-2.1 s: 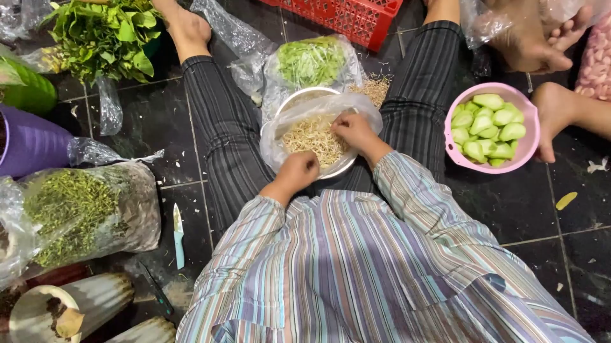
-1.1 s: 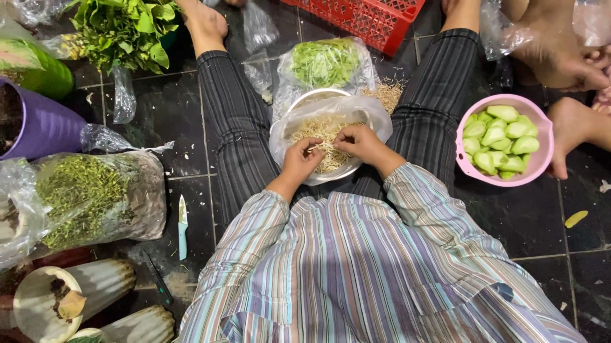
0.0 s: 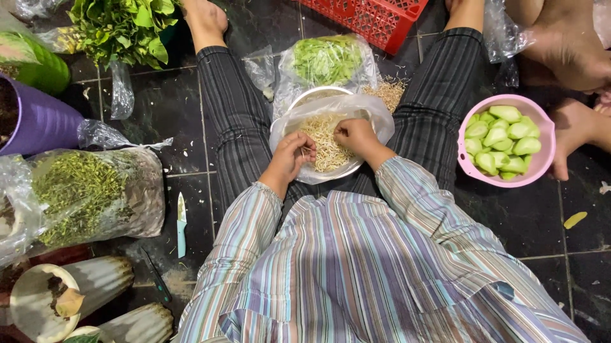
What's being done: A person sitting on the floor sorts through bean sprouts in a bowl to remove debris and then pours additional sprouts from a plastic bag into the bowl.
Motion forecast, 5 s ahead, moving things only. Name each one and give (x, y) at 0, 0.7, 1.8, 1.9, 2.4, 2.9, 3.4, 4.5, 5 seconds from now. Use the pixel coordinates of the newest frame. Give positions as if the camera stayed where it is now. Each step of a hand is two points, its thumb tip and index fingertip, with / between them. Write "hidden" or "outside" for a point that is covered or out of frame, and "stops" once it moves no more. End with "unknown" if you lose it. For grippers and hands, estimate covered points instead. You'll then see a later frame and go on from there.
left hand: (305, 135)/(309, 141) (310, 140)/(312, 143) (315, 144)/(315, 141) (316, 143)/(316, 141) (322, 151)/(321, 144) (322, 151)/(320, 145) (323, 154)/(322, 148) (308, 138)/(307, 137) (311, 136)/(309, 136)
right hand: (335, 138)/(335, 135) (333, 137)/(332, 133) (330, 143)/(327, 136) (330, 145)/(327, 139) (325, 147)/(325, 144) (333, 136)/(332, 135) (323, 147)/(322, 143) (332, 137)/(329, 132) (325, 132)/(322, 130)

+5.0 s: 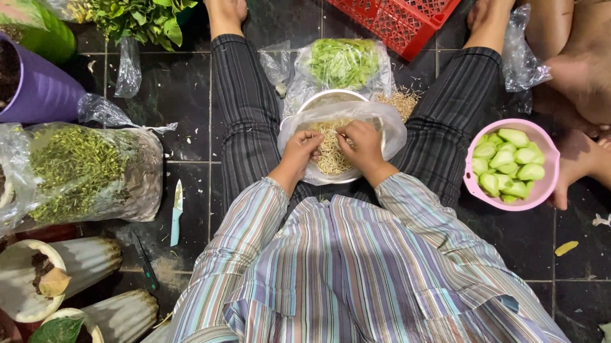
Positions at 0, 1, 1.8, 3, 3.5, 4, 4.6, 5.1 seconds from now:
left hand: (323, 136)/(320, 136) (330, 157)/(330, 154) (316, 135)/(318, 139) (314, 136)/(321, 136) (328, 142)/(326, 137) (325, 137)/(325, 135) (329, 142)/(328, 137) (316, 137)/(317, 135)
right hand: (338, 134)/(337, 132) (334, 145)/(334, 144) (336, 134)/(335, 131) (347, 138)/(345, 138) (345, 127)/(346, 130) (334, 135)/(337, 138) (330, 136)/(330, 137) (349, 126)/(351, 125)

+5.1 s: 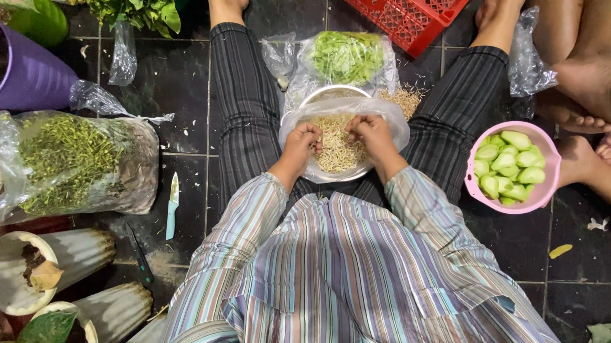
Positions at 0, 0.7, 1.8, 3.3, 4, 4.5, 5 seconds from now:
left hand: (317, 134)/(318, 132) (329, 140)/(328, 139) (324, 137)/(323, 135) (335, 148)/(334, 146) (319, 134)/(320, 133) (325, 139)/(326, 137) (327, 134)/(326, 133)
right hand: (351, 124)/(353, 123) (343, 149)/(344, 145) (351, 128)/(354, 124) (336, 144)/(338, 142) (340, 142)/(342, 142) (340, 148)/(342, 144) (344, 146)/(342, 142)

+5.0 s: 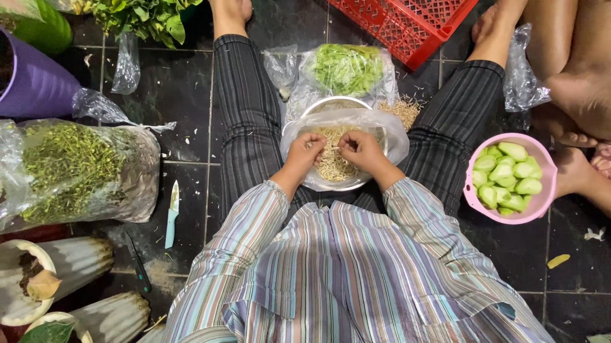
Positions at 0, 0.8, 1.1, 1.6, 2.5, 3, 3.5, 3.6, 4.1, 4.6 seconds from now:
left hand: (325, 141)/(324, 140) (328, 147)/(327, 145) (317, 138)/(315, 135) (320, 142)/(320, 139) (326, 141)/(323, 142) (326, 138)/(320, 141) (313, 133)/(313, 137) (313, 134)/(314, 137) (332, 146)/(332, 144) (335, 152)/(332, 148)
right hand: (341, 152)/(340, 149) (338, 146)/(339, 145) (346, 144)/(344, 140) (337, 145)/(338, 144) (327, 148)/(329, 146) (333, 141)/(335, 143) (333, 151)/(336, 147) (332, 153)/(335, 150) (333, 143)/(333, 137) (336, 141)/(336, 142)

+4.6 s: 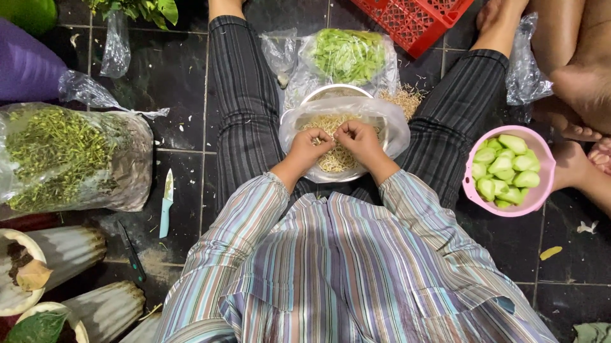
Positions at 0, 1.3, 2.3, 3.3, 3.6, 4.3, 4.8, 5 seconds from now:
small bunch of bean sprouts: (320, 141) (310, 132) (318, 139) (309, 132) (316, 139) (311, 140) (313, 139) (322, 139)
left hand: (336, 146)/(332, 142) (321, 131)/(321, 126) (330, 143)/(329, 138) (321, 130)/(320, 127) (328, 140)/(326, 138) (314, 128)/(315, 124) (321, 132)/(324, 127) (332, 141)/(331, 138)

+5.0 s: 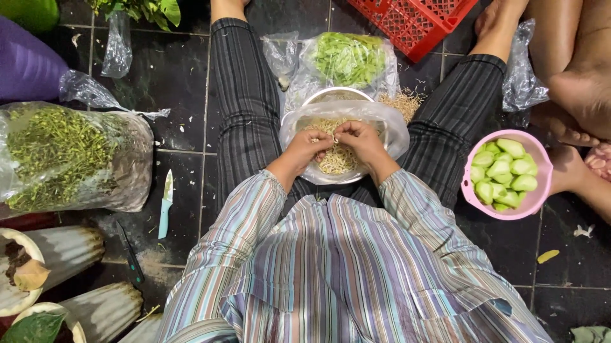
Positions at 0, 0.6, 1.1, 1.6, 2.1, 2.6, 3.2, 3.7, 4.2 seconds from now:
left hand: (332, 142)/(331, 139) (328, 142)/(328, 141) (331, 145)/(330, 145) (314, 126)/(315, 128) (316, 126)/(317, 126) (329, 144)/(329, 141) (324, 135)/(322, 134) (316, 131)/(318, 128) (318, 129)/(320, 132)
right hand: (333, 136)/(334, 130) (342, 131)/(343, 132) (334, 138)/(335, 139) (349, 125)/(353, 130) (338, 136)/(337, 132) (333, 139)/(333, 138) (329, 144)/(330, 143) (361, 125)/(364, 123) (360, 158)/(366, 156)

